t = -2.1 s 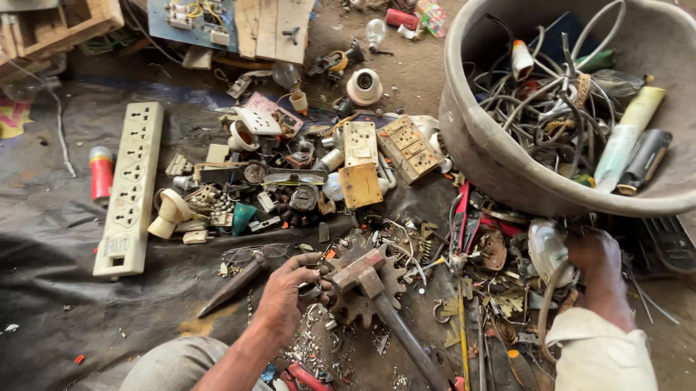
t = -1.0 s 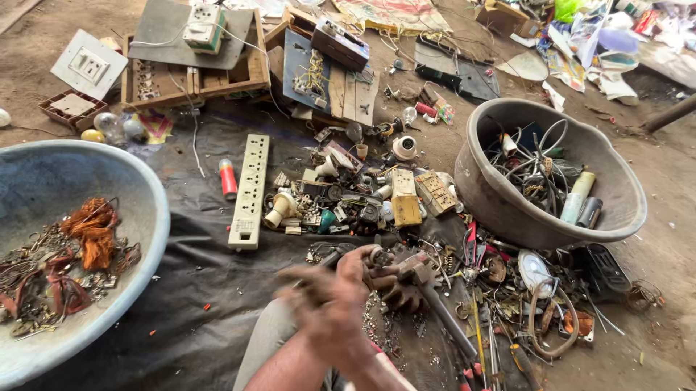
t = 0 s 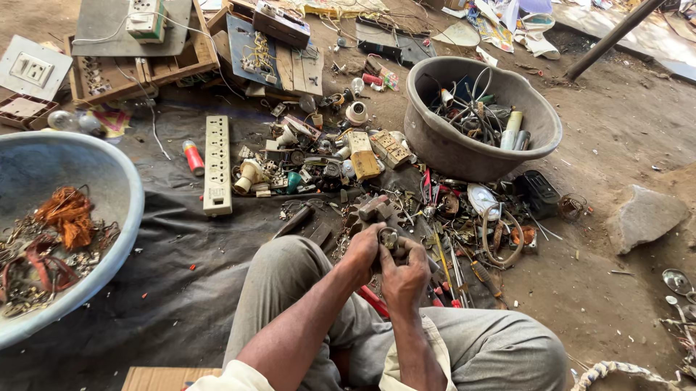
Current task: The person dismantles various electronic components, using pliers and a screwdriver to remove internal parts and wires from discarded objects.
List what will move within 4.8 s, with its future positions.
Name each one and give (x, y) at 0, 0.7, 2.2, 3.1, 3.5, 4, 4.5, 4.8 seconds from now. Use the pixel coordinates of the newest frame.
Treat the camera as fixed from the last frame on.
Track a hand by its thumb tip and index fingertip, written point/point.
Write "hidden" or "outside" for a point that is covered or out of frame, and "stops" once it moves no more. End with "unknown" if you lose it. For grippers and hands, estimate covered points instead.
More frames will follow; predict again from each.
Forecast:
small round metal bulb holder: (389, 240) (389, 228) (326, 216) (342, 205) (343, 208) (343, 208) (335, 211) (337, 212)
red-handled screwdriver: hidden hidden (370, 312) (362, 273) (366, 253) (367, 242) (358, 255) (360, 252)
left hand: (381, 225)/(392, 235) (387, 213)/(393, 206) (326, 197)/(324, 200) (334, 185)/(344, 191) (334, 186)/(349, 198) (328, 186)/(346, 198) (318, 191)/(338, 196) (321, 193)/(340, 198)
right hand: (381, 247)/(398, 241) (386, 238)/(388, 228) (362, 289)/(358, 290) (356, 261)/(348, 262) (368, 246)/(357, 243) (367, 253)/(375, 231) (361, 260)/(356, 248) (363, 252)/(355, 246)

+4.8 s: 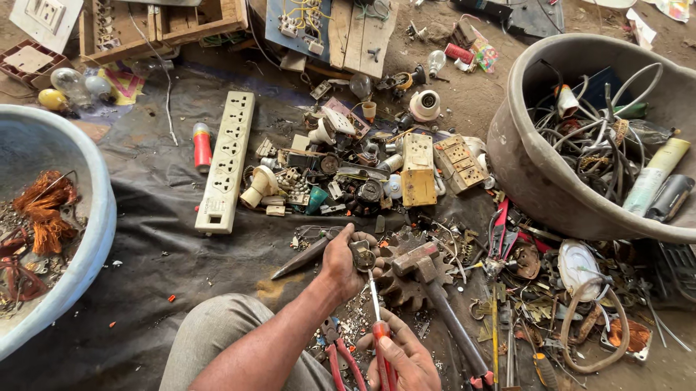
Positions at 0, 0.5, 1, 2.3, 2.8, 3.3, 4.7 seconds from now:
red-handled screwdriver: (381, 328) (382, 324) (383, 325) (388, 320) (382, 319) (383, 319) (383, 305)
left hand: (348, 224)/(371, 239) (357, 223)/(376, 246) (358, 224)/(377, 249) (357, 230)/(365, 231) (360, 225)/(363, 239) (362, 227)/(366, 242) (365, 234)/(371, 253)
right hand: (384, 335)/(378, 311) (386, 335)/(382, 310) (387, 332)/(381, 310) (384, 344)/(389, 304) (377, 339)/(380, 308) (378, 337)/(382, 308) (390, 339)/(386, 299)

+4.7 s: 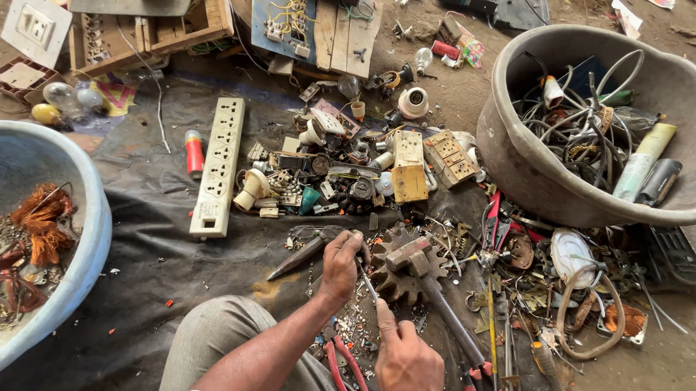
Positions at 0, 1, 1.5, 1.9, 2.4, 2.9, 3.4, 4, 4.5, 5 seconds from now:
small round metal bulb holder: (358, 251) (356, 252) (359, 254) (360, 253) (362, 255) (365, 257) (372, 270) (388, 286) (386, 293) (384, 293)
red-handled screwdriver: (378, 304) (386, 312) (393, 311) (396, 304) (399, 309) (403, 310) (411, 309) (411, 303) (390, 313) (400, 306)
left hand: (357, 235)/(364, 253) (351, 232)/(361, 247) (355, 235)/(364, 250) (354, 234)/(362, 250) (360, 235)/(366, 254) (361, 240)/(370, 257) (365, 242)/(373, 252) (392, 267)/(395, 275) (393, 268)/(394, 290) (390, 269)/(392, 290)
right hand: (386, 337)/(381, 298) (383, 329)/(398, 310) (389, 323)/(405, 318) (397, 318)/(413, 306) (395, 321)/(420, 294) (396, 322)/(418, 296) (399, 314)/(412, 304) (394, 294)/(397, 293) (387, 301)/(392, 294) (386, 298)/(391, 297)

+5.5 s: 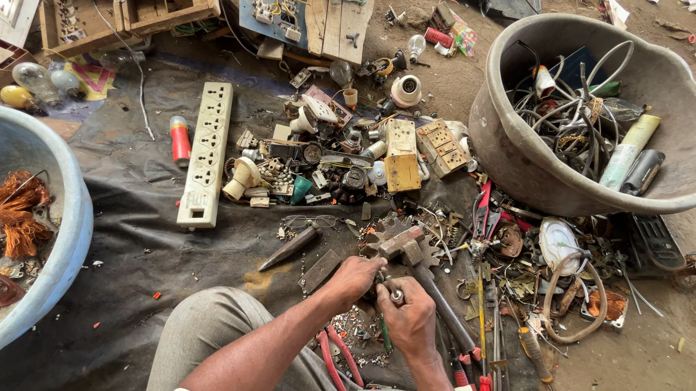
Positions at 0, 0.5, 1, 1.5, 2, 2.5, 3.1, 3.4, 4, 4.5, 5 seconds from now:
small round metal bulb holder: (377, 282) (378, 283) (378, 283) (377, 284) (377, 284) (377, 284) (374, 281) (368, 274) (368, 277) (361, 247) (355, 238)
red-handled screwdriver: (396, 295) (396, 296) (394, 297) (396, 297) (394, 299) (390, 301) (405, 295) (398, 315) (407, 294) (368, 294) (312, 324)
left hand: (382, 259)/(385, 281) (384, 258)/(385, 278) (384, 258)/(386, 278) (383, 257)/(385, 278) (384, 257)/(386, 276) (385, 258)/(387, 276) (379, 253)/(386, 273) (368, 245)/(380, 260) (374, 253)/(383, 261) (348, 227)/(363, 226) (347, 216)/(363, 226)
right hand: (382, 288)/(385, 287) (382, 287)/(385, 286) (382, 288)/(385, 286) (385, 287)/(386, 284) (383, 287)/(385, 283) (381, 287)/(385, 281) (394, 281)/(392, 281) (407, 285)/(404, 274) (394, 279)/(399, 273) (351, 282)/(350, 270) (304, 305)/(301, 266)

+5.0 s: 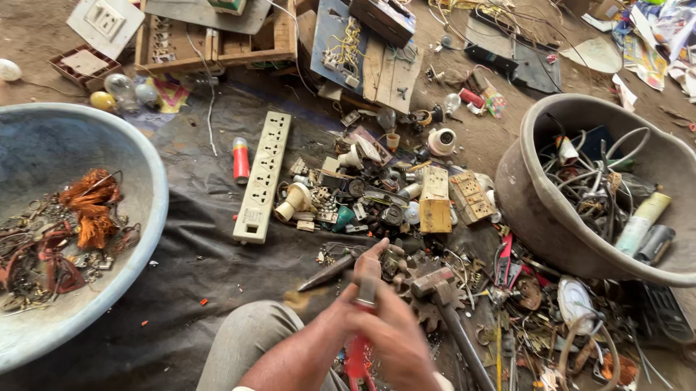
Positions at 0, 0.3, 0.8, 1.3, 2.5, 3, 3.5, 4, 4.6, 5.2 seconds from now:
small round metal bulb holder: (389, 264) (395, 280) (393, 278) (395, 278) (396, 278) (400, 279) (400, 280) (402, 284) (405, 291) (406, 295)
red-handled screwdriver: (360, 339) (417, 352) (407, 343) (406, 339) (409, 325) (415, 339) (418, 338) (416, 325) stops
left hand: (384, 242)/(398, 253) (400, 258)/(407, 264) (399, 257)/(405, 263) (402, 262)/(406, 265) (397, 268)/(405, 273) (402, 268)/(407, 275) (401, 267)/(407, 276) (404, 270)/(407, 279) (411, 275)/(412, 284) (412, 277)/(413, 289)
right hand: (356, 319)/(351, 284) (419, 344)/(408, 325) (414, 336)/(396, 324) (404, 340)/(400, 322) (402, 344)/(412, 316) (407, 346)/(424, 341) (407, 346)/(425, 339) (417, 325)/(419, 322) (410, 328)/(420, 319) (409, 329)/(417, 322)

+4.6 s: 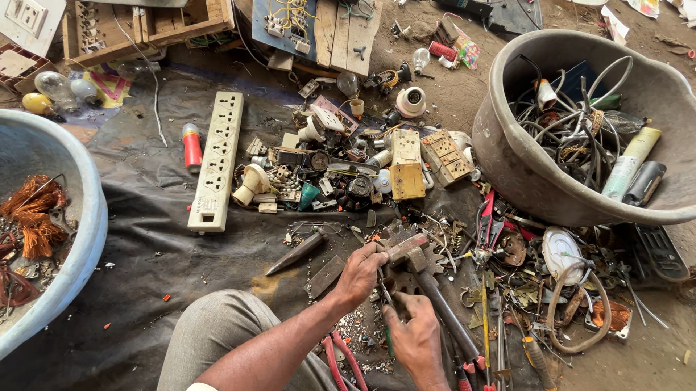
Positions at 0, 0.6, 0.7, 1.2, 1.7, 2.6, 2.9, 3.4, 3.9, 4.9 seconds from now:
small round metal bulb holder: (378, 272) (380, 275) (381, 276) (383, 280) (385, 288) (386, 287) (386, 287) (387, 287) (387, 287) (392, 287)
red-handled screwdriver: (391, 306) (391, 305) (391, 306) (396, 338) (402, 304) (403, 310) stops
left hand: (384, 254)/(386, 264) (385, 256)/(388, 268) (386, 257)/(389, 268) (386, 254)/(389, 267) (390, 262)/(391, 272) (385, 265)/(391, 277) (387, 264)/(393, 277) (391, 260)/(395, 274) (389, 261)/(394, 274) (389, 254)/(399, 263)
right hand: (388, 308)/(399, 298) (387, 309)/(396, 300) (389, 304)/(390, 305) (390, 301)/(396, 305) (391, 294)/(393, 292) (392, 298)/(397, 291) (390, 297)/(395, 291) (392, 292)/(395, 291) (392, 297)/(396, 292) (383, 299)/(401, 277)

